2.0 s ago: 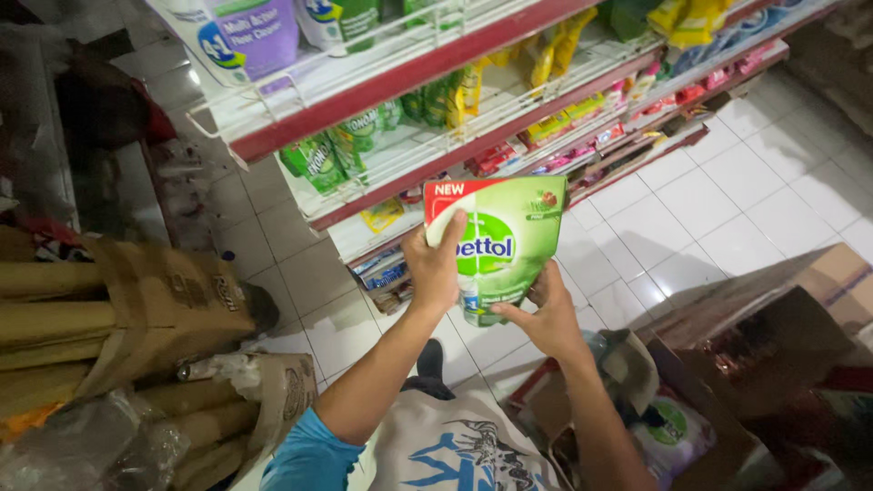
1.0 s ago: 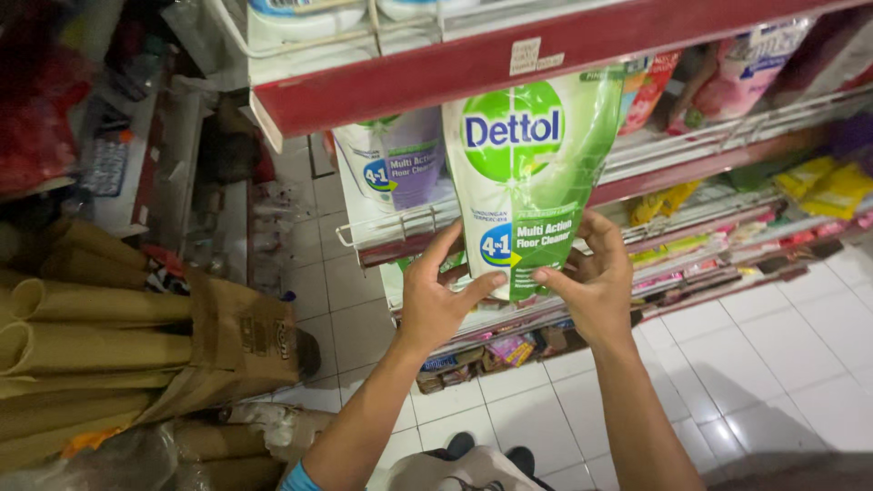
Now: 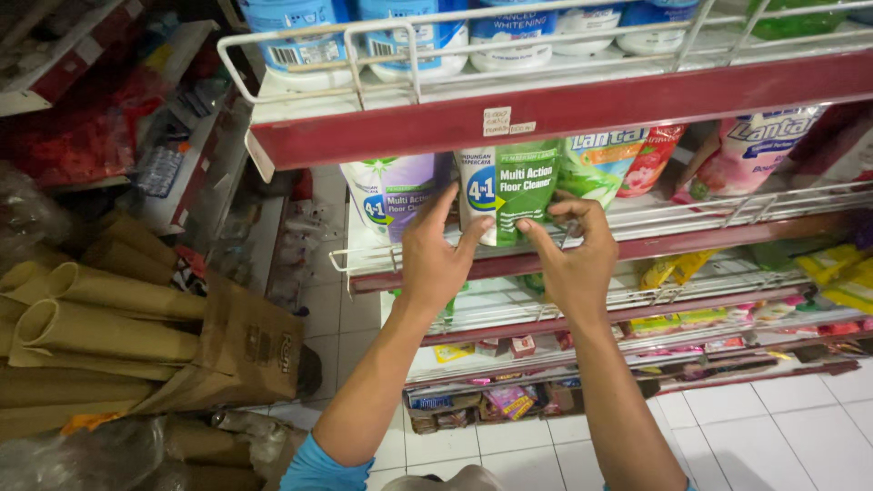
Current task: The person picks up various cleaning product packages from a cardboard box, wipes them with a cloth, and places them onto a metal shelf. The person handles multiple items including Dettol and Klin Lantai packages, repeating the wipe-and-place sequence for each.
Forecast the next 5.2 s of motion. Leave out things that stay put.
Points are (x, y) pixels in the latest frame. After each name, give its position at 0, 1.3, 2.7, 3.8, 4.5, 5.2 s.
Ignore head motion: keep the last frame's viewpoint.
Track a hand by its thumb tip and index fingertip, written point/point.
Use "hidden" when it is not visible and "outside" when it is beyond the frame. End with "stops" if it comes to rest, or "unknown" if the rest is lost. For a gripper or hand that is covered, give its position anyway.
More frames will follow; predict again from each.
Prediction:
left hand: (490, 220)/(459, 183) (490, 239)/(485, 210) outside outside outside outside
right hand: (525, 223)/(556, 212) (520, 228)/(538, 217) outside outside outside outside

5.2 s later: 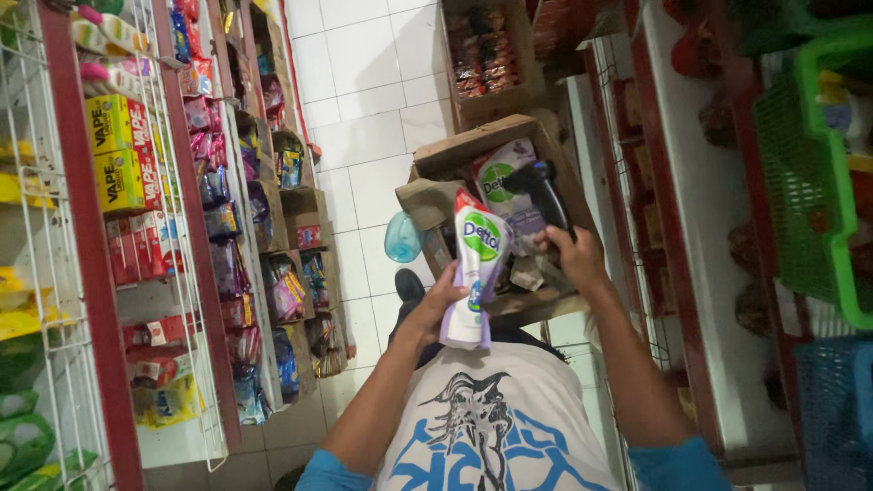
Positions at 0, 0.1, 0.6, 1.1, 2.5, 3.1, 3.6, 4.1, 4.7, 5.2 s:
purple Dettol floor cleaner pouch: (475, 266) (467, 265) (453, 258) (444, 255) (417, 255) (411, 251) (391, 245) (347, 267) (352, 274) (279, 325)
black handheld barcode scanner: (542, 194) (533, 185) (477, 197) stops
grey-green wiping cloth: (528, 262) (528, 262) (517, 252) (444, 262) (311, 447) outside (257, 451) (379, 365) hidden hidden
left hand: (466, 290)/(472, 260) (453, 293)/(458, 255) (442, 294)/(458, 259) (433, 284)/(433, 241) (399, 281)/(355, 243) (395, 275)/(412, 263) (407, 283)/(426, 273) (348, 287)/(365, 269) (357, 297)/(366, 284) (311, 388)/(257, 359)
right hand: (549, 229)/(539, 238) (535, 224)/(534, 233) (516, 246)/(517, 228) (451, 316)/(445, 272) (443, 262)/(440, 243) (472, 242)/(467, 211) (402, 276)/(379, 237) (463, 277)/(447, 259) (414, 299)/(400, 272) (353, 329)/(328, 312)

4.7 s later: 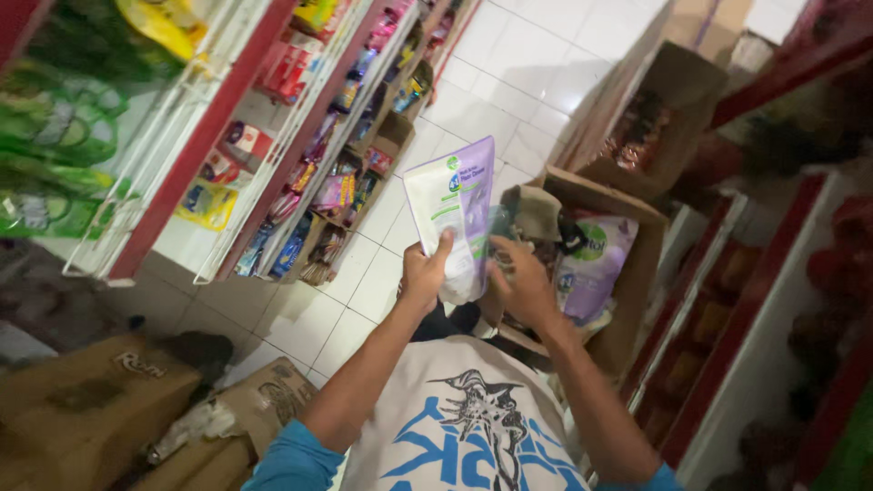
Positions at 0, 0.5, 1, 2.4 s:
purple Dettol floor cleaner pouch: (454, 215) (400, 207) (172, 213) outside
left hand: (448, 235)/(455, 232) (397, 269)/(371, 219) (204, 328)/(145, 268) outside
right hand: (490, 269)/(494, 241) (442, 254)/(430, 227) (277, 250)/(247, 216) outside

